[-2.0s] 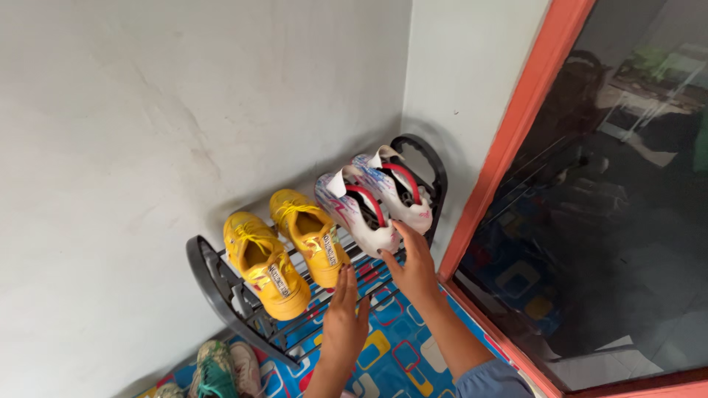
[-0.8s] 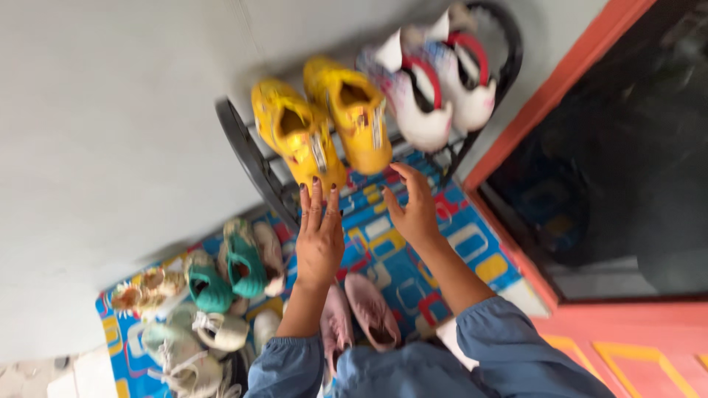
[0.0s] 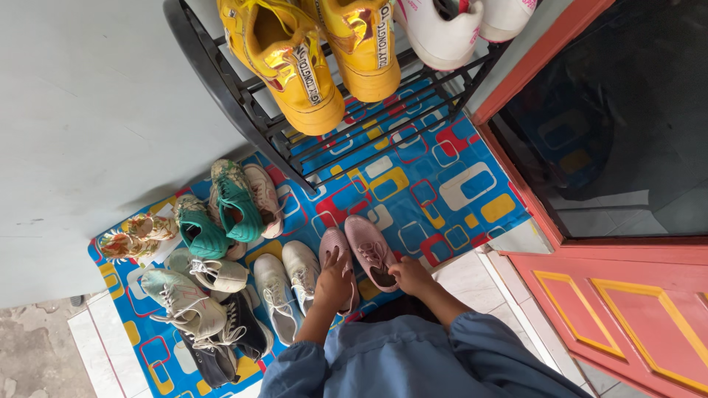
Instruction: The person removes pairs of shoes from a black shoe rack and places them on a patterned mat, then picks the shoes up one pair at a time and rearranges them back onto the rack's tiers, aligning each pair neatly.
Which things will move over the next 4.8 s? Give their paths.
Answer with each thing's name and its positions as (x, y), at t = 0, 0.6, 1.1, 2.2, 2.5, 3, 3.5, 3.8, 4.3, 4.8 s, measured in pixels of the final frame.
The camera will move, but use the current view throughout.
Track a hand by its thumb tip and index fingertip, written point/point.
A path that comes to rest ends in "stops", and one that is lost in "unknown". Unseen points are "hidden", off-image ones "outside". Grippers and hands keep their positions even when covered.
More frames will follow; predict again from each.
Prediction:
pink knit sneaker: (372, 252) (377, 251) (419, 240) (498, 48) (496, 55) (484, 62) (487, 60) (489, 62) (490, 54) (490, 54)
left hand: (349, 272)/(347, 249) (353, 272)/(353, 250) (389, 254)/(388, 233) (486, 140)/(470, 104) (488, 128)/(468, 94) (489, 124)/(466, 92) (484, 129)/(463, 96) (472, 140)/(452, 106) (372, 203)/(359, 188) (336, 270)/(340, 257)
right hand: (393, 275)/(388, 271) (391, 275)/(390, 259) (433, 269)/(449, 263) (497, 84)/(513, 77) (493, 64)/(508, 48) (506, 74)/(515, 62) (493, 72)/(485, 63) (493, 72)/(485, 63) (415, 185)/(412, 187) (376, 240)/(373, 235)

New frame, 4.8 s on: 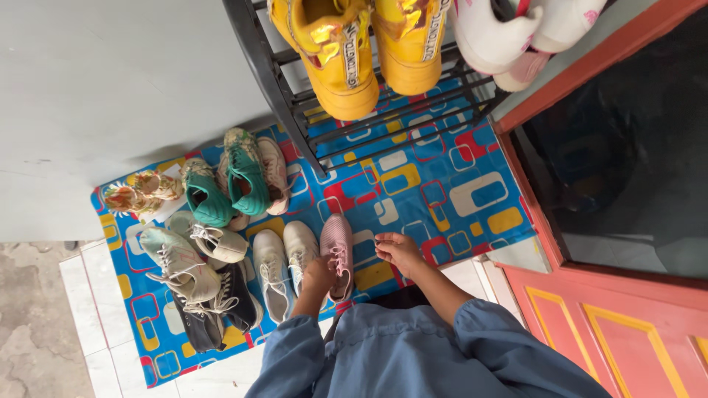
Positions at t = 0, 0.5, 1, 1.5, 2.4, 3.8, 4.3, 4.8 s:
pink knit sneaker: (337, 256) (338, 255) (364, 242) (408, 221) (468, 129) (470, 89) (462, 96) (465, 96)
left hand: (332, 266)/(337, 253) (346, 267)/(342, 258) (369, 241)/(361, 235) (420, 222)/(414, 213) (456, 168)/(443, 147) (438, 119)/(440, 109) (440, 112)/(435, 102) (451, 101)/(444, 90)
right hand: (376, 242)/(374, 236) (397, 258)/(394, 253) (401, 259)/(406, 245) (435, 255)/(445, 227) (497, 177)/(492, 161) (488, 103)/(484, 94) (475, 117)/(478, 104) (476, 106)/(476, 96)

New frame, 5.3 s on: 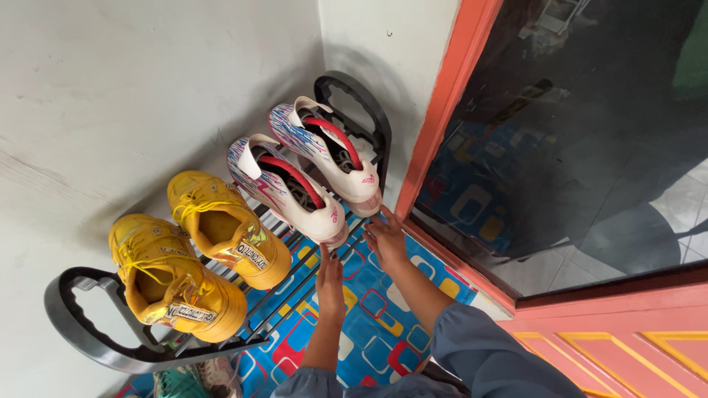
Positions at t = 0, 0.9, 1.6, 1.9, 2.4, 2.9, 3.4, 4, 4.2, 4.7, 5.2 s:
white and pale blue sneaker: outside outside outside outside outside outside outside outside (314, 391) (351, 352) (352, 353)
white and pale blue sneaker: outside outside outside outside outside outside outside outside outside (316, 370) (317, 367)
left hand: (333, 259)/(322, 244) (332, 263)/(324, 251) (340, 287)/(324, 278) (313, 337)/(312, 339) outside outside outside outside outside (339, 388)/(334, 378) (348, 385)/(338, 375)
right hand: (370, 227)/(381, 207) (354, 234)/(355, 224) (356, 269)/(352, 261) (326, 306)/(325, 297) outside outside outside outside (338, 394)/(332, 381) (376, 355)/(370, 342) (372, 397)/(373, 383)

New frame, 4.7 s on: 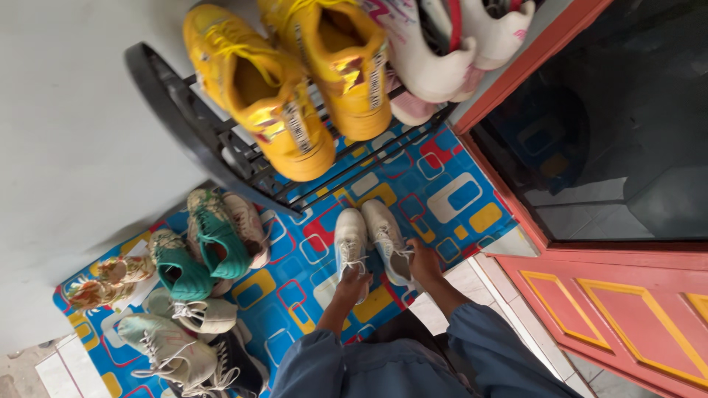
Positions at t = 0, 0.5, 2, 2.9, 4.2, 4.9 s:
white and pale blue sneaker: (388, 242) (389, 243) (398, 155) (386, 139) (376, 140) (376, 140)
left hand: (370, 270)/(363, 262) (378, 270)/(366, 261) (377, 198)/(371, 175) (367, 175)/(363, 156) (335, 241)/(335, 230) (323, 272)/(320, 261)
right hand: (411, 251)/(406, 239) (399, 284)/(401, 274) (406, 185)/(412, 174) (396, 162)/(405, 141) (376, 256)/(374, 242) (366, 300)/(365, 294)

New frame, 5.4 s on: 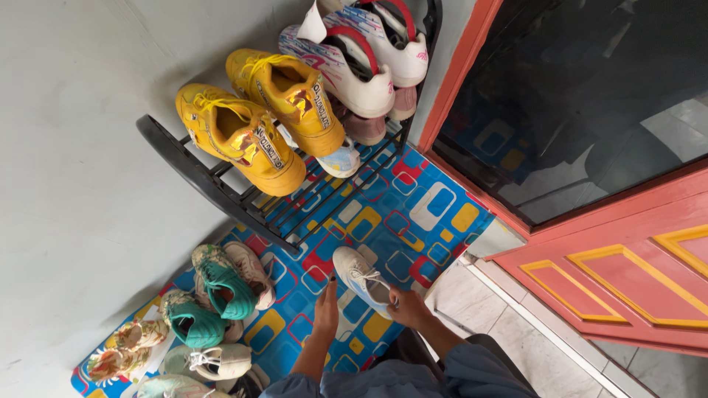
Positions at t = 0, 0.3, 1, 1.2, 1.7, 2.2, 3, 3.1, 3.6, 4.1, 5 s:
white and pale blue sneaker: (365, 282) (371, 281) (370, 275) (366, 260) (302, 206) (258, 190) (267, 198) stops
left hand: (332, 279)/(333, 274) (335, 283)/(334, 276) (348, 290)/(346, 283) (349, 286)/(343, 270) (314, 245)/(308, 227) (289, 236)/(291, 225) (284, 235)/(286, 226) (284, 234)/(287, 227) (290, 236)/(288, 227) (298, 232)/(285, 219) (314, 226)/(289, 214)
right hand: (388, 303)/(392, 297) (394, 312)/(392, 296) (404, 308)/(404, 300) (408, 302)/(408, 294) (342, 233)/(343, 225) (294, 204)/(296, 193) (304, 207)/(297, 201) (305, 209)/(297, 202) (306, 208)/(298, 203) (317, 201)/(329, 189) (334, 166)/(339, 146)

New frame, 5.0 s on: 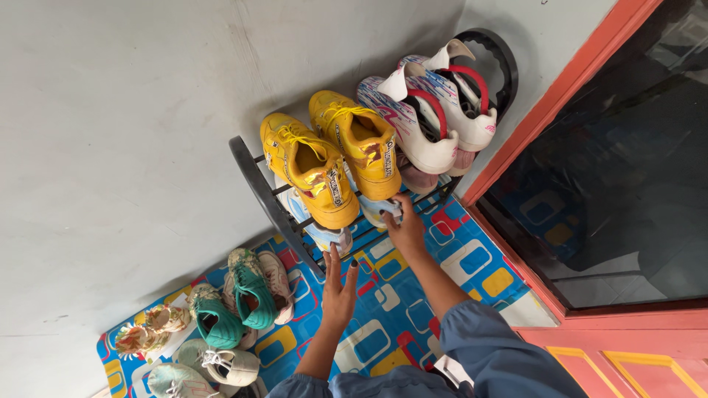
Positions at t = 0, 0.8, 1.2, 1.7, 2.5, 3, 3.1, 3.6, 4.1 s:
teal floral sneaker: (251, 290) (251, 290) (251, 290) (250, 284) (279, 295) (346, 323) (348, 322) (346, 320) (344, 304)
teal floral sneaker: (216, 317) (216, 317) (216, 317) (216, 317) (248, 315) (311, 334) (313, 335) (314, 333) (329, 344)
left hand: (354, 267)/(330, 248) (292, 340)/(270, 331) (263, 371)/(243, 363) (252, 345)/(225, 333) (277, 356)/(265, 345) (336, 388)/(332, 380) (338, 388)/(335, 383) (324, 374)/(322, 364) (270, 341)/(254, 321)
right hand: (383, 212)/(393, 195) (344, 303)/(345, 289) (292, 334)/(287, 327) (279, 320)/(265, 301) (311, 338)/(306, 326) (375, 365)/(370, 352) (378, 362)/(374, 353) (345, 325)/(339, 315) (300, 312)/(295, 303)

